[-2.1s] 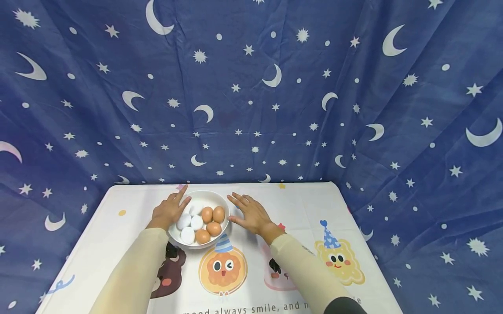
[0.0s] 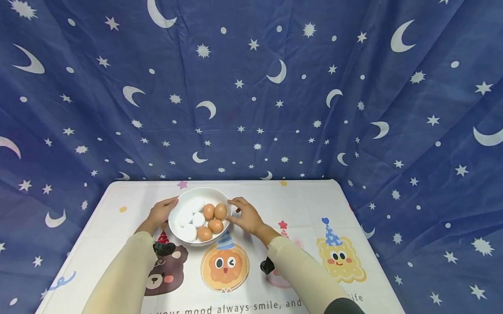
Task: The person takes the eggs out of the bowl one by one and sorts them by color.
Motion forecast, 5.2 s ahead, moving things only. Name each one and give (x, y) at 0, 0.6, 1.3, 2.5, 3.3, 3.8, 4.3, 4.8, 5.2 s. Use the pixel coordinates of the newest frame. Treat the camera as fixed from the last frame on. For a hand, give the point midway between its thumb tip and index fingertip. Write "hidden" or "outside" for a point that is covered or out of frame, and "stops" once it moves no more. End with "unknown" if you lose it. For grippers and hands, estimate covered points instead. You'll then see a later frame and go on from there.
right hand: (226, 208) (220, 206) (218, 206) (216, 209) (216, 213) (217, 211) (218, 209) (222, 207) (226, 204)

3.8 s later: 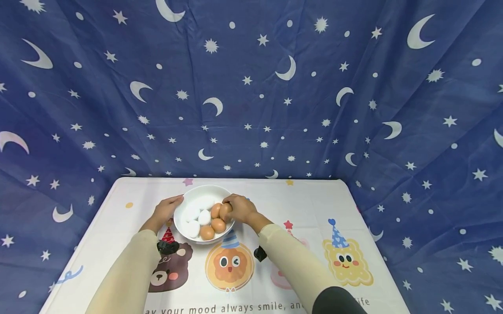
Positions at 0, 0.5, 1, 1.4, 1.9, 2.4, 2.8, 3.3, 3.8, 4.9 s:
brown egg: (226, 211) (227, 209) (231, 207) (235, 205) (239, 204) (247, 202) (254, 202) (259, 202) stops
right hand: (222, 210) (224, 207) (227, 205) (232, 203) (237, 201) (247, 200) (254, 200) (259, 201) stops

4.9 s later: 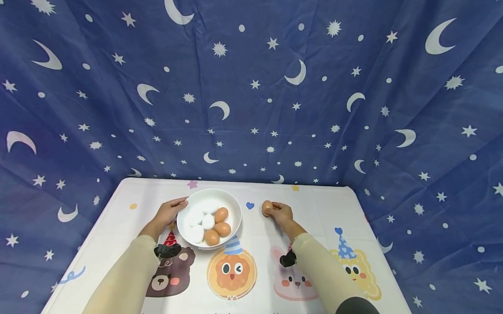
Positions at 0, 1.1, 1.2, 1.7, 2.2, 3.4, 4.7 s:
right hand: (267, 207) (268, 206) (268, 205) (269, 205) (273, 198) (223, 206) (218, 208)

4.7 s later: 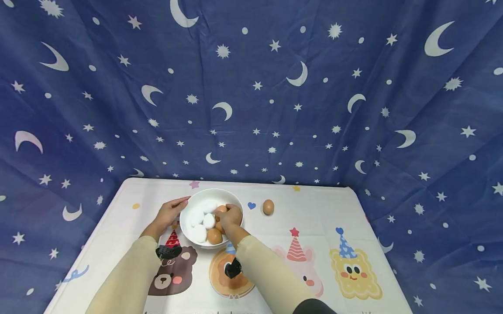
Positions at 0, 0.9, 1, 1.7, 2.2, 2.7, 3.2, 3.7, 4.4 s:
brown egg: (221, 212) (220, 212) (220, 213) (220, 210) (219, 209) (220, 209) (226, 206) (246, 204) (278, 198)
right hand: (220, 208) (220, 209) (219, 209) (219, 208) (218, 207) (219, 207) (225, 204) (245, 200) (278, 194)

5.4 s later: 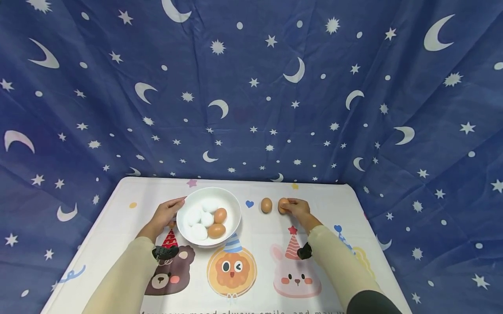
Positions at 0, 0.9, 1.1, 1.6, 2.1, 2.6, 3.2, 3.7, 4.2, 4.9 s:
right hand: (284, 202) (282, 201) (283, 201) (287, 200) (283, 186) (245, 193) (223, 205) (222, 206) (220, 208) (217, 210)

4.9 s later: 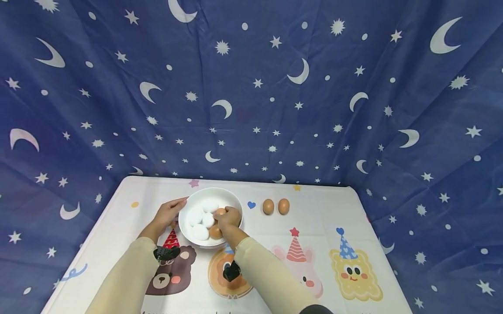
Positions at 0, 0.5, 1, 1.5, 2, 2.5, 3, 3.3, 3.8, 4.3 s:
brown egg: (220, 215) (219, 213) (218, 212) (218, 211) (218, 211) (214, 212) (222, 209) (236, 202) (264, 193) (289, 194)
right hand: (219, 211) (219, 211) (218, 209) (219, 208) (218, 207) (214, 208) (221, 205) (235, 198) (263, 189) (290, 190)

